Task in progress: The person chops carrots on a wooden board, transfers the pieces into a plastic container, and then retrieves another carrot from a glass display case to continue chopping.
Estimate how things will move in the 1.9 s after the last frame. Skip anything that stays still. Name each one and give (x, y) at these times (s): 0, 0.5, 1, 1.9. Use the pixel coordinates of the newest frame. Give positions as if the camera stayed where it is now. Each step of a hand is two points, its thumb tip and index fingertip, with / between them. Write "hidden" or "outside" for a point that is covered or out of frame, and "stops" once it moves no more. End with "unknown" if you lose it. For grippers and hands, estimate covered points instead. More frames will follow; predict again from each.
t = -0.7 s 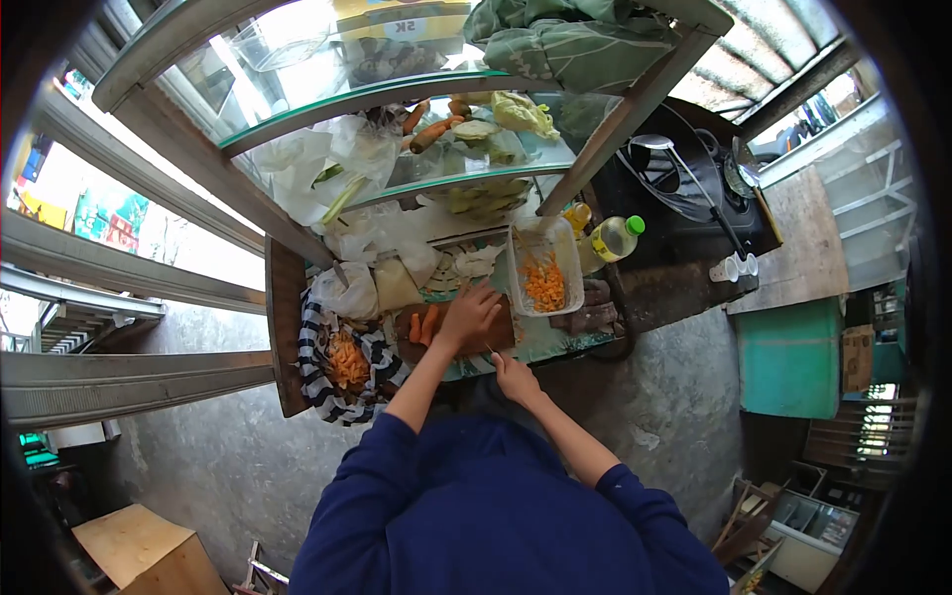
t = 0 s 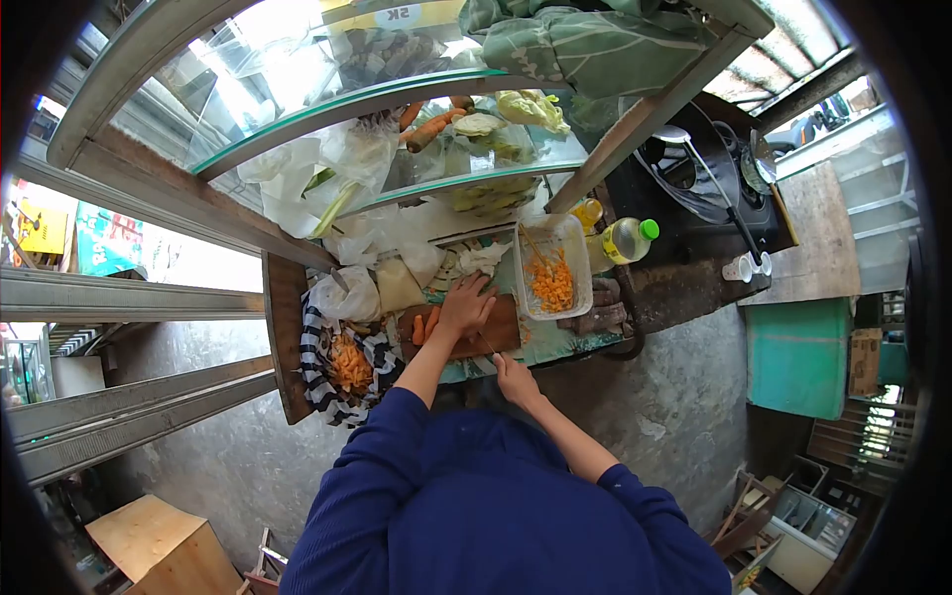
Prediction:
peeled carrot piece: (433, 321) (433, 321) (433, 321) (471, 339)
left hand: (494, 299)/(496, 287) (495, 300)/(497, 284) (495, 300)/(498, 281) (483, 338)/(476, 310)

